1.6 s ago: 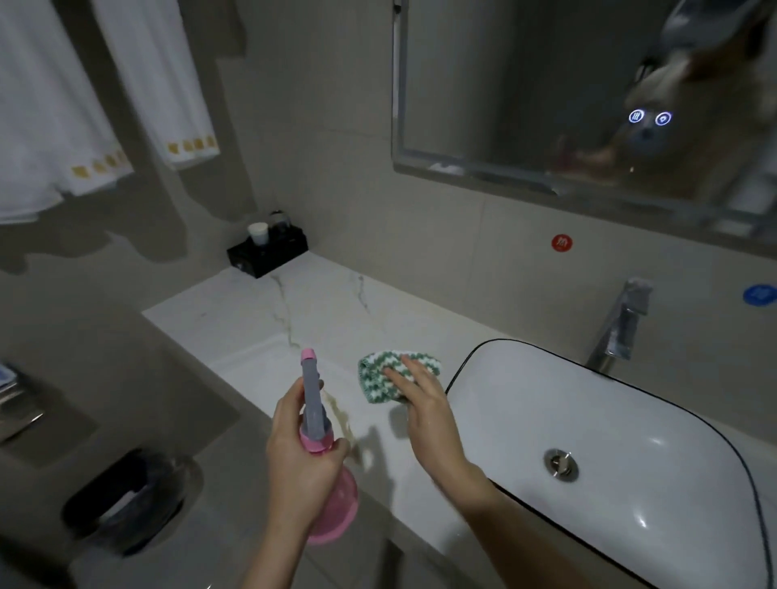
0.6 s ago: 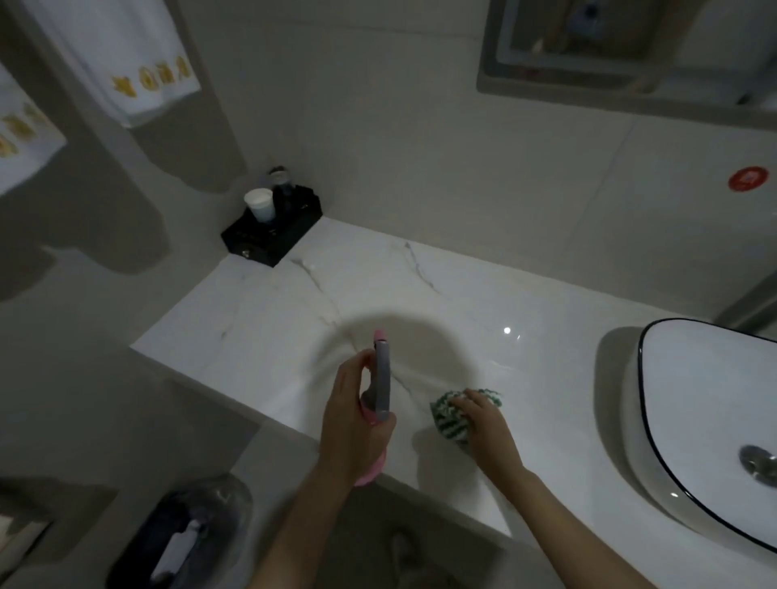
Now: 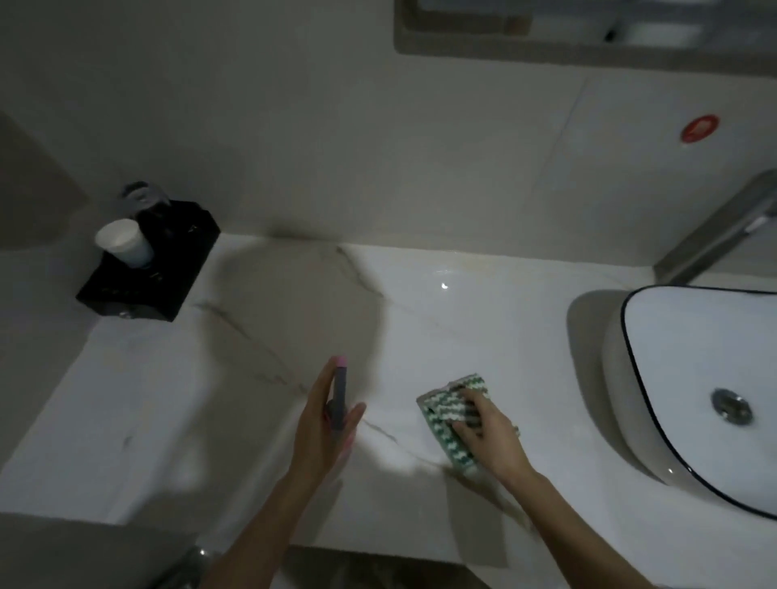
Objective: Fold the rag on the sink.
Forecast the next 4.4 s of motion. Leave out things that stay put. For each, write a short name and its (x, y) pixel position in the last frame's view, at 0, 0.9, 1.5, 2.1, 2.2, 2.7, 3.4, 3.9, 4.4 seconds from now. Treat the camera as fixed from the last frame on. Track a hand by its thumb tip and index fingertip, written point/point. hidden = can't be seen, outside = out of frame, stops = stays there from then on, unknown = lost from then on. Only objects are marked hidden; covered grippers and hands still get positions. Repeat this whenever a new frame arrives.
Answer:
pink spray bottle: (339, 425) (323, 433) (342, 436) stops
green and white striped rag: (456, 417) (459, 421) (475, 425) (473, 419) (486, 422) (496, 427) (511, 430) (519, 442) (521, 394)
left hand: (366, 403)/(338, 359) (350, 447)/(301, 404) (447, 462)/(444, 442) (468, 442)/(462, 414) (467, 423)/(462, 406) (483, 415)/(478, 407) (508, 439)/(507, 423) (506, 418)/(507, 420) (456, 352)/(460, 349)
right hand: (456, 423)/(457, 392) (479, 456)/(479, 418) (504, 473)/(498, 441) (508, 416)/(500, 410) (511, 410)/(505, 404) (522, 425)/(519, 425) (512, 430)/(499, 425) (522, 425)/(511, 424) (577, 362)/(566, 358)

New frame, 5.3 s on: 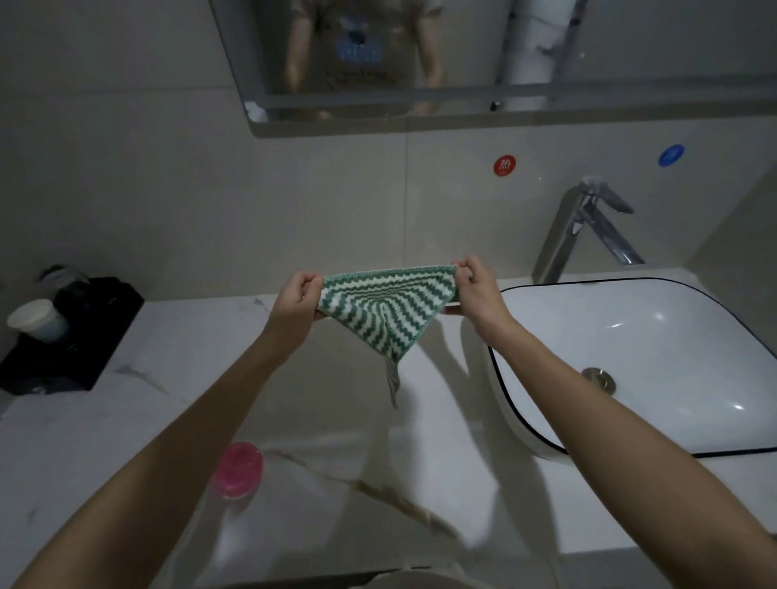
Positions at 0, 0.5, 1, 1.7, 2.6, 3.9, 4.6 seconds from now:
green and white striped rag: (388, 307) (381, 318) (379, 329) (382, 343) (377, 340) (373, 354) (370, 354)
left hand: (320, 280)/(327, 288) (308, 285)/(321, 292) (307, 294)/(314, 306) (319, 320)/(332, 322) (313, 377)/(316, 324) (306, 364)/(312, 307) (311, 339)/(313, 317)
right hand: (458, 267)/(450, 276) (442, 287)/(437, 287) (440, 293)/(433, 292) (439, 322)/(429, 315) (441, 337)/(429, 296) (448, 360)/(418, 335) (429, 332)/(437, 320)

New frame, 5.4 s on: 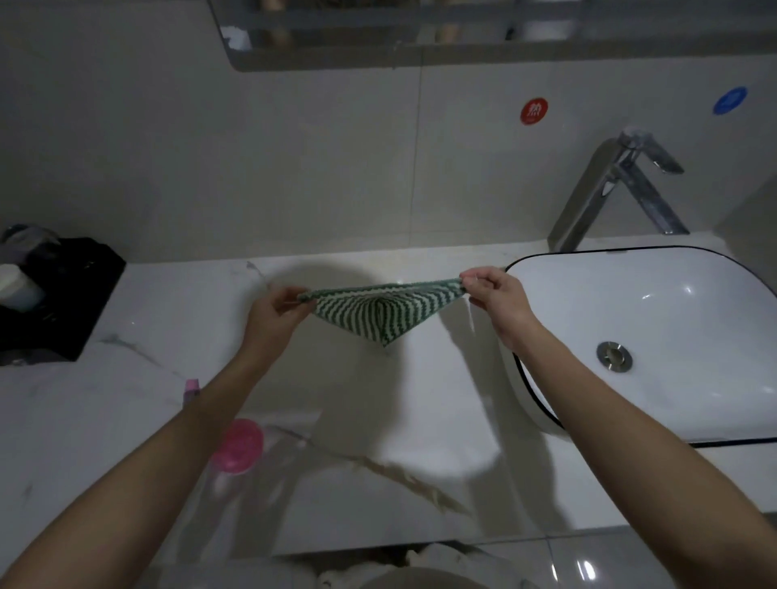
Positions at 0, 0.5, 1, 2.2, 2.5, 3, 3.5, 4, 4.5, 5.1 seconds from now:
green and white striped rag: (382, 310) (387, 380) (387, 419) (390, 420) (389, 420) (389, 416) (390, 420) (385, 432) stops
left hand: (311, 304)/(309, 293) (318, 418)/(325, 411) (321, 478)/(323, 481) (350, 370)/(352, 360) (370, 365)/(365, 354) (353, 368)/(354, 366) (355, 389)/(353, 385) (353, 437)/(349, 437) (386, 421)/(378, 411) (381, 436)/(377, 429)
right hand: (463, 284)/(462, 280) (462, 401)/(461, 399) (463, 465)/(456, 464) (428, 370)/(419, 366) (404, 362)/(402, 359) (412, 359)/(408, 355) (413, 371)/(412, 368) (432, 436)/(414, 432) (389, 426)/(390, 421) (383, 414)/(385, 419)

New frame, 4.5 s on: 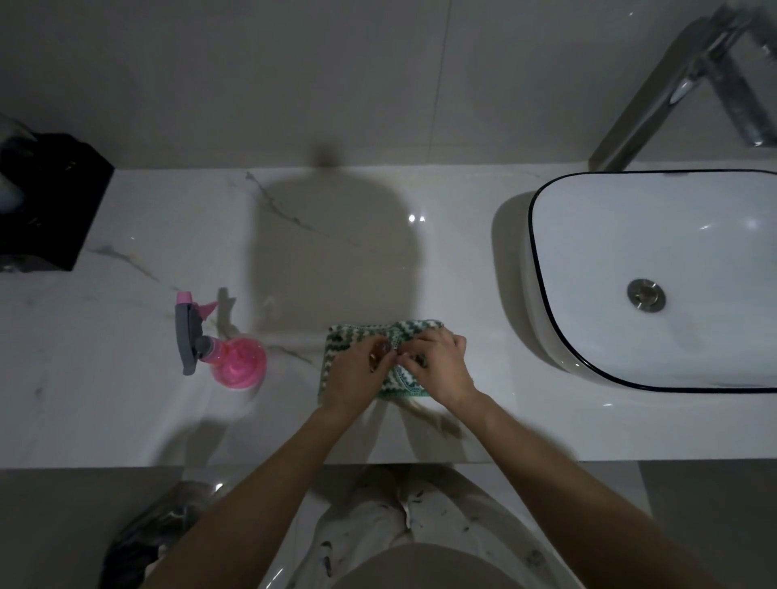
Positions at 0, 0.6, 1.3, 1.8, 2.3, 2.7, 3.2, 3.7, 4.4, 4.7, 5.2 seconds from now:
green and white striped rag: (388, 359) (391, 361) (388, 361) (391, 361) (397, 362) (393, 358) (386, 327) (396, 253) (400, 301) (396, 332) (400, 360)
left hand: (392, 348)/(384, 337) (387, 362)/(383, 355) (376, 350)/(377, 349) (367, 345)/(368, 347) (334, 335)/(336, 337) (310, 321)/(311, 321) (295, 265)/(297, 263) (292, 229)/(272, 204) (303, 270)/(306, 266) (304, 320)/(306, 317) (315, 393)/(318, 388)
right hand: (396, 352)/(396, 348) (390, 341)/(392, 346) (391, 345)/(392, 348) (412, 339)/(411, 344) (454, 326)/(454, 333) (476, 312)/(476, 317) (490, 261)/(486, 262) (511, 221)/(531, 193) (493, 271)/(499, 256) (480, 309)/(483, 300) (503, 375)/(505, 369)

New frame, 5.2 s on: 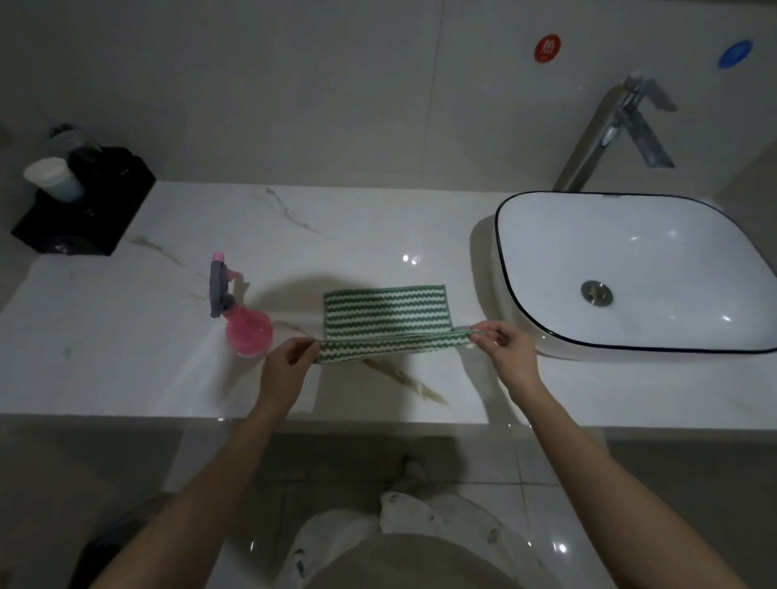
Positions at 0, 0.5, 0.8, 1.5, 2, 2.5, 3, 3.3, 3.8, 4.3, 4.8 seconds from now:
green and white striped rag: (388, 323) (380, 358) (381, 352) (387, 336) (384, 334) (384, 335) (386, 329) (387, 331) (390, 338) (388, 335) (393, 309)
left hand: (316, 347)/(319, 344) (305, 405)/(306, 400) (308, 389)/(308, 385) (318, 317)/(317, 312) (322, 307)/(319, 305) (319, 304)/(317, 300) (336, 307)/(334, 300) (368, 300)/(370, 291) (378, 311)/(380, 309) (384, 308)/(385, 303) (385, 272)/(389, 265)
right hand: (473, 338)/(474, 332) (468, 397)/(469, 392) (470, 390)/(470, 386) (456, 316)/(454, 312) (450, 308)/(444, 303) (447, 302)/(451, 301) (456, 322)/(455, 323) (449, 351)/(448, 352) (398, 377)/(396, 369) (383, 361)/(383, 362) (415, 331)/(416, 331)

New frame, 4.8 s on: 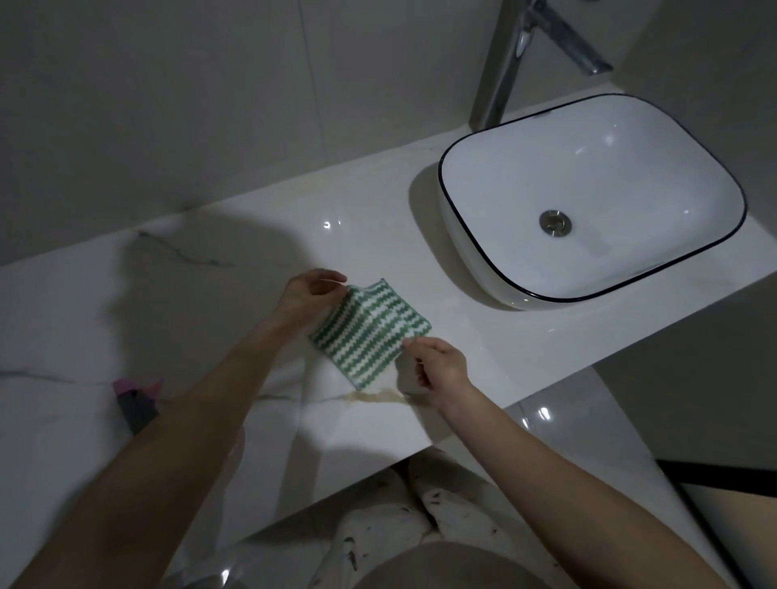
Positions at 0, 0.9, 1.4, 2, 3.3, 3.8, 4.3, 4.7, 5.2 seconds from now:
pink spray bottle: (151, 420) (151, 420) (151, 420) (151, 420) (151, 420) (151, 420) (151, 420) (151, 420) (189, 436)
green and white striped rag: (369, 332) (377, 348) (378, 352) stops
left hand: (342, 292)/(342, 281) (334, 385)/(336, 373) (338, 381)/(331, 380) (336, 392)/(332, 380) (366, 376)/(354, 345) (351, 354)/(345, 331) (281, 418)/(264, 392) (231, 457)/(218, 445) (203, 412)/(124, 394)
right hand: (405, 348)/(406, 347) (415, 387)/(417, 390) (411, 373)/(416, 385) (417, 373)/(419, 369) (389, 364)/(394, 337) (364, 355)/(359, 319) (318, 382)/(306, 342) (296, 407)/(278, 364) (328, 377)/(315, 337)

